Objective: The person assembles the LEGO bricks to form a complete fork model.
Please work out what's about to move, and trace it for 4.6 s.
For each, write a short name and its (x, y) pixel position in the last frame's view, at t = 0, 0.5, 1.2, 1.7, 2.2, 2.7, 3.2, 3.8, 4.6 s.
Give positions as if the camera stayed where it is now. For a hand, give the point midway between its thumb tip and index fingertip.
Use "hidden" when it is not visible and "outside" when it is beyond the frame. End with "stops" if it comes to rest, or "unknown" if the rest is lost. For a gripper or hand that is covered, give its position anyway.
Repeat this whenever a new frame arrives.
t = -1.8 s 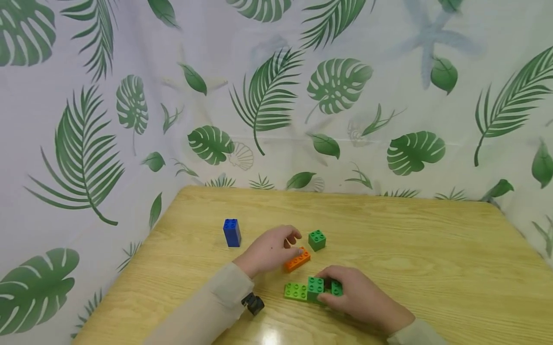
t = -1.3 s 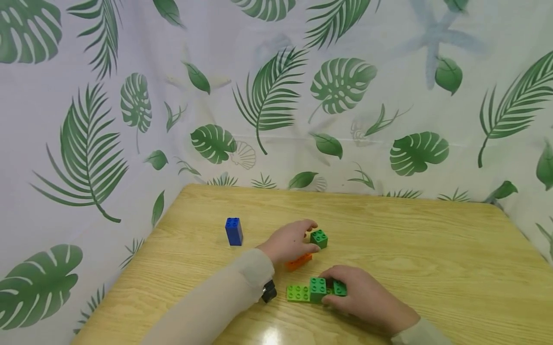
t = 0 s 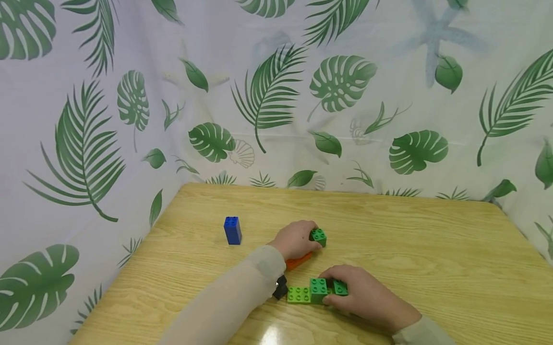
green square LEGO brick: (319, 238) (319, 241) (312, 243) (302, 256) (295, 273) (297, 283) stops
left hand: (325, 232) (324, 235) (319, 237) (311, 249) (307, 264) (308, 273) stops

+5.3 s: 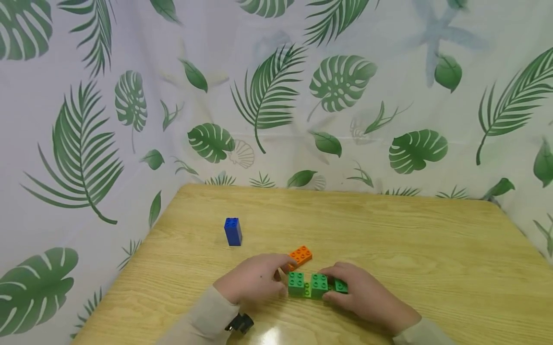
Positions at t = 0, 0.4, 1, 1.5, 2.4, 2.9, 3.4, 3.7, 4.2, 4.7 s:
green square LEGO brick: (296, 284) (296, 284) (296, 284) (298, 278) (303, 270) (300, 275) (299, 277) (298, 278) (297, 281) (298, 286)
lime LEGO plate with two green bricks: (319, 287) (319, 287) (320, 288) (323, 283) (327, 276) (325, 281) (323, 282) (321, 283) (320, 287) (320, 290)
orange rectangular LEGO brick: (299, 257) (299, 257) (299, 258) (303, 266) (319, 298) stops
left hand: (299, 267) (295, 247) (303, 252) (303, 257) (317, 278) (305, 249) (319, 265) (320, 269) (319, 274) (317, 279)
right hand: (322, 275) (323, 276) (324, 276) (327, 272) (332, 266) (329, 270) (328, 271) (327, 272) (326, 276) (326, 281)

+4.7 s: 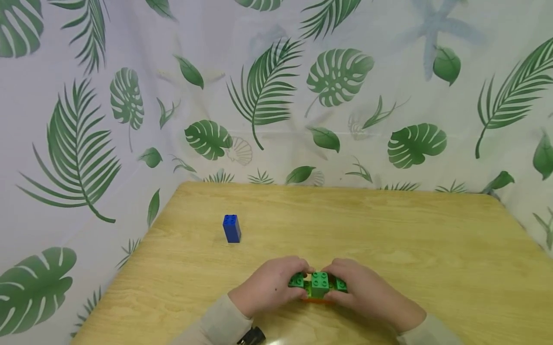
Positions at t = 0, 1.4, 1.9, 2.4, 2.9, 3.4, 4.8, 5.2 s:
left hand: (316, 275) (322, 266) (316, 277) (313, 278) (312, 277) (312, 277) (289, 246) (273, 230)
right hand: (324, 277) (326, 263) (323, 271) (322, 271) (324, 271) (329, 278) (327, 271) (327, 271)

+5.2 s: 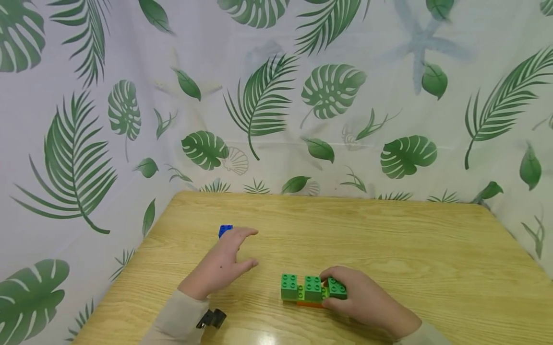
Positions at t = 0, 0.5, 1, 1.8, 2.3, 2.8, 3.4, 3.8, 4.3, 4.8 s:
green square LEGO brick: (289, 286) (289, 286) (289, 286) (289, 286) (291, 283) (297, 266) (299, 257) (289, 262) (286, 264) (286, 266)
lime LEGO plate with two green bricks: (313, 290) (313, 290) (313, 291) (313, 291) (315, 287) (322, 274) (325, 267) (315, 269) (313, 271) (312, 272)
orange rectangular LEGO brick: (311, 304) (312, 305) (312, 305) (312, 305) (313, 302) (319, 289) (321, 282) (313, 286) stops
tall blue LEGO brick: (226, 232) (226, 232) (228, 238) (228, 241) (240, 249) (261, 264) (296, 290) (307, 298) stops
left hand: (269, 239) (247, 225) (243, 223) (242, 229) (254, 237) (274, 251) (308, 272) (319, 276) (321, 274) (316, 275)
right hand: (322, 280) (324, 280) (324, 280) (323, 280) (326, 279) (332, 266) (336, 259) (327, 261) stops

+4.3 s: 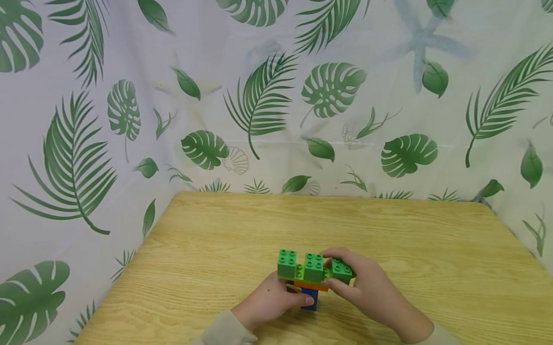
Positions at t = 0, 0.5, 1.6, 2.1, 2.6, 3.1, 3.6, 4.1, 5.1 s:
left hand: (322, 274) (317, 274) (316, 260) (315, 261) (314, 264) (313, 262) (312, 263) (312, 262) (298, 248)
right hand: (325, 260) (324, 261) (321, 261) (320, 262) (320, 263) (321, 262) (323, 262) (324, 261) (337, 245)

